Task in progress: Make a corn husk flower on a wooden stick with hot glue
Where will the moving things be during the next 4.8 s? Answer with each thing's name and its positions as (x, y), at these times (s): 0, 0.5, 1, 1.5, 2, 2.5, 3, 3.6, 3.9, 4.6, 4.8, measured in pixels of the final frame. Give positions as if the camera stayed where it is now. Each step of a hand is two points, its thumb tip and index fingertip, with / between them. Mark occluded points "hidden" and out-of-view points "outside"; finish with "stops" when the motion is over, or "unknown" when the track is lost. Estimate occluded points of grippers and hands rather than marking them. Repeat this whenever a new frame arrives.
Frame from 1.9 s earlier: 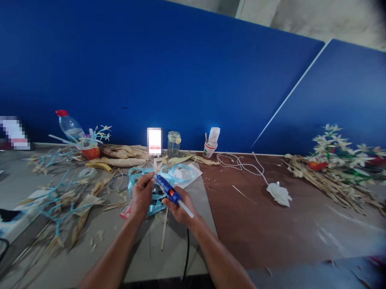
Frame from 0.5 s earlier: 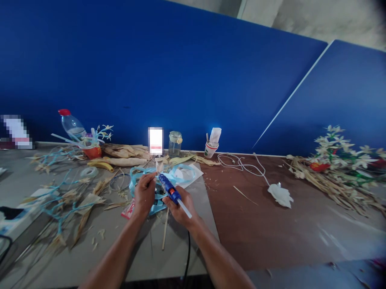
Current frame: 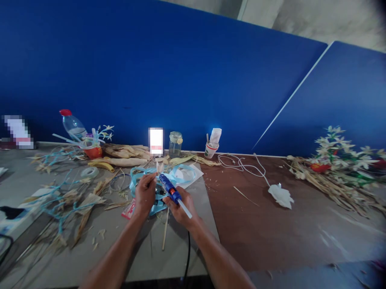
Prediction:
blue hot glue gun: (171, 189) (170, 190) (168, 190) (168, 191) (169, 191) (168, 197) (195, 204) (206, 211) stops
corn husk flower: (159, 169) (158, 170) (158, 169) (158, 169) (157, 169) (155, 168) (152, 168) (163, 170) (166, 172) (168, 173) (169, 173)
left hand: (155, 179)/(159, 174) (155, 179)/(159, 174) (155, 179)/(158, 174) (155, 179)/(158, 174) (156, 178)/(157, 174) (156, 179)/(153, 172) (154, 179)/(152, 173) (161, 182)/(160, 175) (165, 183)/(164, 176) (164, 185)/(166, 179) (167, 185)/(168, 179)
right hand: (166, 198)/(172, 199) (165, 198)/(171, 199) (165, 199)/(171, 200) (164, 199)/(171, 200) (165, 200)/(170, 199) (168, 207)/(170, 200) (199, 213)/(201, 206) (168, 182)/(167, 173) (166, 183)/(166, 182) (167, 178)/(169, 186) (170, 177)/(169, 184)

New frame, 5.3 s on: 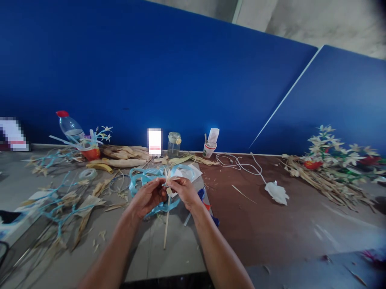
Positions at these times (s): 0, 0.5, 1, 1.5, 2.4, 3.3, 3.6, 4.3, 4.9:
corn husk flower: (167, 177) (167, 180) (167, 179) (165, 176) (170, 176) (162, 185) (160, 192) (156, 198) (159, 204)
light blue ribbon: (152, 183) (152, 183) (152, 183) (152, 183) (167, 208) (159, 225) (156, 228) (158, 228) (161, 234)
left hand: (161, 180)/(164, 181) (169, 186)/(166, 188) (169, 185)/(167, 188) (166, 182)/(165, 183) (174, 182)/(170, 183) (165, 188)/(164, 188) (164, 192)/(165, 191) (163, 201)/(166, 203) (169, 210)/(166, 218)
right hand: (168, 182)/(167, 188) (167, 184)/(166, 189) (167, 187)/(170, 196) (166, 185)/(166, 194) (178, 187)/(175, 196) (166, 192)/(161, 201) (169, 198)/(165, 192) (165, 191)/(168, 198) (156, 190)/(158, 193)

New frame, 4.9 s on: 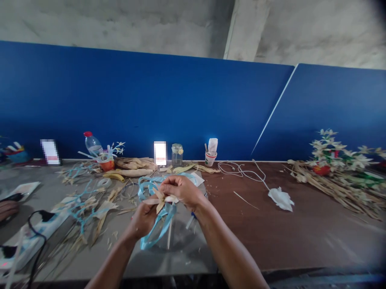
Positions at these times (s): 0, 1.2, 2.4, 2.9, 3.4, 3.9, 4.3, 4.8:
corn husk flower: (161, 200) (159, 201) (160, 187) (163, 183) (166, 183) stops
light blue ribbon: (161, 219) (159, 221) (159, 210) (163, 207) (167, 205) stops
left hand: (169, 206)/(167, 213) (162, 202)/(162, 191) (162, 190)/(162, 187) (166, 186)/(167, 186) (169, 186)/(168, 183) (169, 187)/(167, 187) (168, 188)/(166, 187) (167, 190)/(168, 182)
right hand: (158, 188)/(160, 191) (164, 196)/(165, 199) (168, 186)/(163, 186) (167, 184)/(166, 183) (169, 185)/(169, 185) (168, 186)/(171, 184) stops

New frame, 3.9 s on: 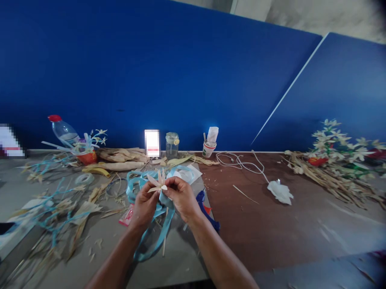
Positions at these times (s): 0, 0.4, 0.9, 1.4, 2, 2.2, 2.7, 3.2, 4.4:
corn husk flower: (159, 185) (159, 185) (160, 186) (160, 189) (162, 192) (162, 189) (161, 188) (161, 187) (161, 181)
left hand: (163, 189)/(161, 188) (162, 191)/(160, 188) (160, 193)/(161, 182) (165, 192)/(163, 189) (166, 195)/(163, 192) (159, 195)/(165, 189) (162, 194)/(166, 194) (166, 194)/(167, 191) (163, 190)/(162, 186)
right hand: (161, 190)/(165, 186) (161, 190)/(166, 188) (162, 191)/(167, 188) (166, 186)/(166, 186) (167, 186)/(169, 189) (168, 185)/(171, 187) (167, 186)/(170, 188) (167, 186)/(171, 188) (169, 181)/(167, 187)

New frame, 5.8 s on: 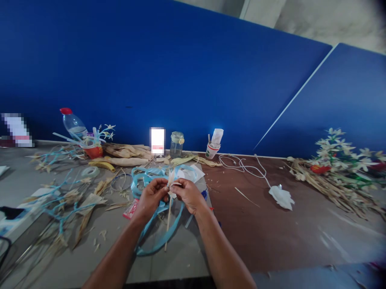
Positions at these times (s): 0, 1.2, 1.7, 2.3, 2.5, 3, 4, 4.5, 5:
corn husk flower: (171, 180) (167, 183) (163, 184) (162, 185) (163, 184) (162, 181) (161, 181) (162, 180) (151, 175)
left hand: (169, 187)/(167, 183) (168, 190)/(167, 189) (167, 185)/(166, 188) (163, 190)/(163, 189) (166, 190)/(168, 186) (165, 186)/(163, 185) (165, 187)/(164, 186) (165, 187)/(165, 186) (157, 181)/(153, 181)
right hand: (171, 188)/(172, 187) (167, 190)/(167, 190) (168, 188)/(166, 191) (167, 190)/(164, 190) (167, 190)/(164, 190) (165, 190)/(162, 191) (167, 187)/(169, 187) (172, 183)/(173, 186) (174, 180)/(174, 183)

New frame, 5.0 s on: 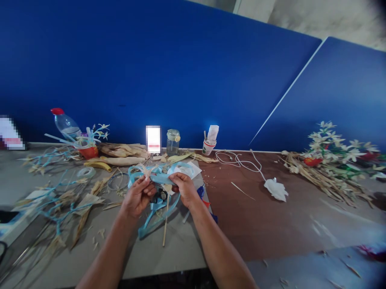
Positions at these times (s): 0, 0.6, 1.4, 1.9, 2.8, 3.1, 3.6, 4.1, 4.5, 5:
blue hot glue gun: (204, 204) (204, 204) (204, 204) (204, 204) (197, 203) (185, 201) (173, 198) stops
corn husk flower: (147, 173) (147, 171) (166, 179) (166, 182) (164, 189) (163, 187) (159, 175) (156, 172) stops
light blue ribbon: (157, 205) (155, 204) (160, 209) (160, 210) (156, 213) (156, 212) stops
left hand: (153, 179)/(149, 179) (154, 180)/(152, 180) (170, 190)/(165, 190) (167, 191)/(164, 191) (164, 187)/(160, 190) (164, 186)/(160, 189) (159, 184)/(157, 181) stops
right hand: (170, 177)/(171, 180) (182, 172)/(180, 168) (168, 186)/(168, 187) (178, 191)/(178, 185) (203, 209)/(200, 200) (184, 213)/(188, 203) (175, 208)/(174, 199) (171, 208)/(169, 196) (172, 206)/(173, 201) (172, 206)/(173, 203)

